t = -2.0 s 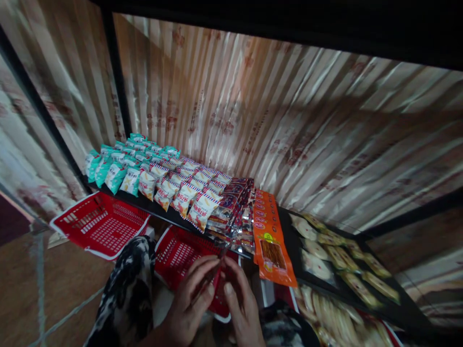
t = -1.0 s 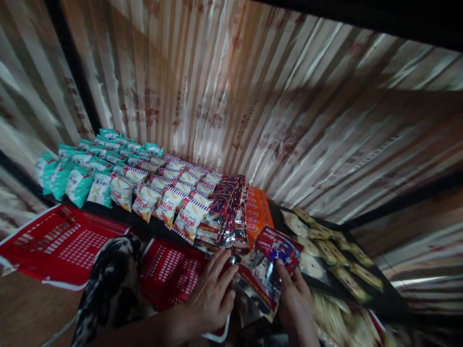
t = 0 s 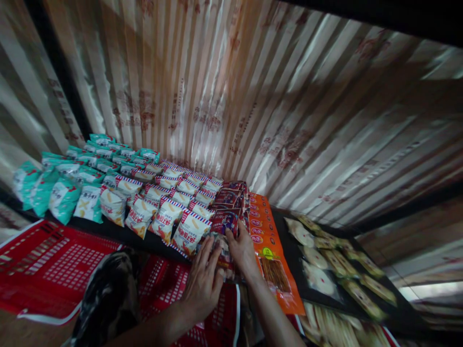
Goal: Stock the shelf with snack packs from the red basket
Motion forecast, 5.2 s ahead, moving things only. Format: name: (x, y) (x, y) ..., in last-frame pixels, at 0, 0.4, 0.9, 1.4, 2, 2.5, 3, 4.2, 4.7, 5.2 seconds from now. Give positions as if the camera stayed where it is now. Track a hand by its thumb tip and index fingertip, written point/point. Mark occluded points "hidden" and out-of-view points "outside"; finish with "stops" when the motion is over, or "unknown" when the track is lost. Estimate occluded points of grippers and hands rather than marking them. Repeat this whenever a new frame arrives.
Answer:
dark red foil snack pack: (222, 245) (221, 240) (222, 239) (221, 235) (223, 237) (224, 235) (226, 236) (229, 236) stops
left hand: (217, 270)/(222, 247) (222, 258)/(220, 236) (222, 249)/(218, 231) (221, 244)/(218, 231) (222, 238)/(216, 224) (224, 239)/(217, 224) (228, 242)/(221, 227) (230, 228)/(218, 218) unknown
right hand: (229, 228)/(231, 217) (227, 227)/(234, 214) (257, 234)/(256, 229) (251, 233)/(249, 227) (249, 230)/(249, 225) stops

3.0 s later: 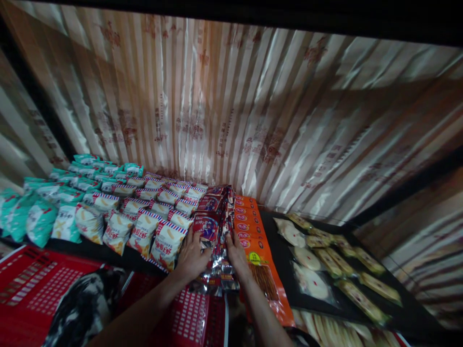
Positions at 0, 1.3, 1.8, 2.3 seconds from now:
left hand: (206, 249)/(201, 234) (209, 235)/(199, 225) unknown

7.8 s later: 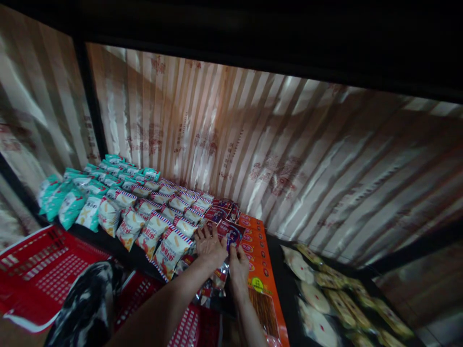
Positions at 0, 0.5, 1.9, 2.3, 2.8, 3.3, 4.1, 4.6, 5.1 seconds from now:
dark red foil snack pack: (225, 250) (219, 245) (203, 245) (201, 241) (199, 238) (201, 238) stops
left hand: (222, 237)/(211, 225) (215, 250)/(209, 233) (189, 278)/(194, 258) (187, 274)/(192, 256) (185, 269)/(193, 255) stops
right hand: (232, 245)/(228, 243) (227, 235)/(226, 236) (214, 230)/(224, 220) (213, 229)/(222, 216) unknown

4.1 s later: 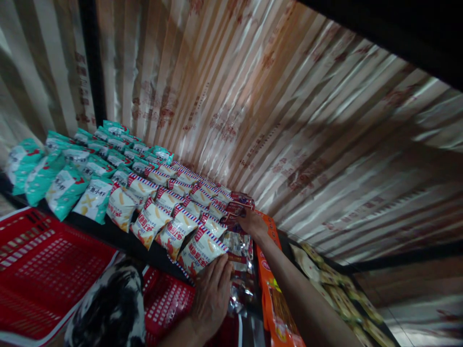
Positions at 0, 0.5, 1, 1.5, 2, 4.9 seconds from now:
left hand: (224, 280)/(231, 265) (225, 280)/(232, 264) (226, 285)/(233, 268) (221, 286)/(230, 269) (222, 301)/(231, 280) (273, 308)/(279, 287)
right hand: (237, 216)/(240, 212) (236, 215)/(239, 210) (249, 220)/(252, 215) (270, 269)/(264, 260) (280, 301)/(273, 285) (263, 216)/(258, 210)

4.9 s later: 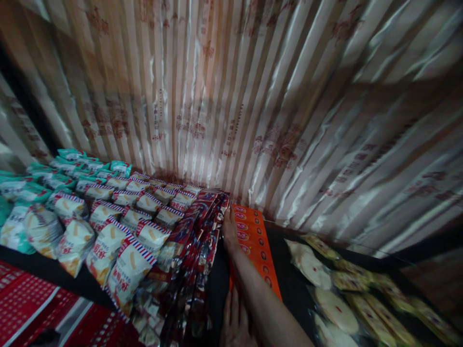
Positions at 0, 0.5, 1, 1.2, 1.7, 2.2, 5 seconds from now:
stack of orange snack packs: (253, 276) (255, 276) (255, 279) (253, 279) (254, 292) (252, 289) (242, 285)
left hand: (256, 337)/(259, 302) (260, 337)/(260, 299) (259, 333)/(260, 302) (264, 335)/(259, 301) (262, 346)/(262, 303) (260, 343)/(257, 301) (249, 319)/(241, 290)

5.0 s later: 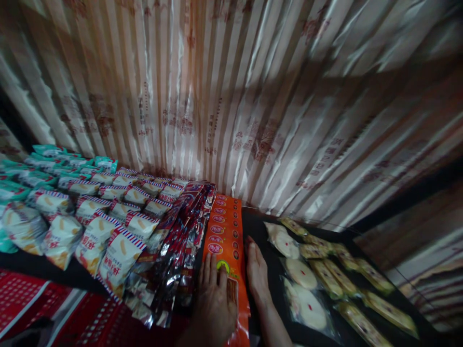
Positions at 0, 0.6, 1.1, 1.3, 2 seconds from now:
left hand: (230, 286)/(225, 265) (227, 296)/(225, 266) (227, 292)/(223, 265) (229, 291)/(223, 265) (234, 318)/(231, 285)
right hand: (253, 245)/(248, 237) (249, 245)/(242, 238) (247, 243)/(240, 237) (251, 242)/(244, 236) (264, 245)/(250, 239)

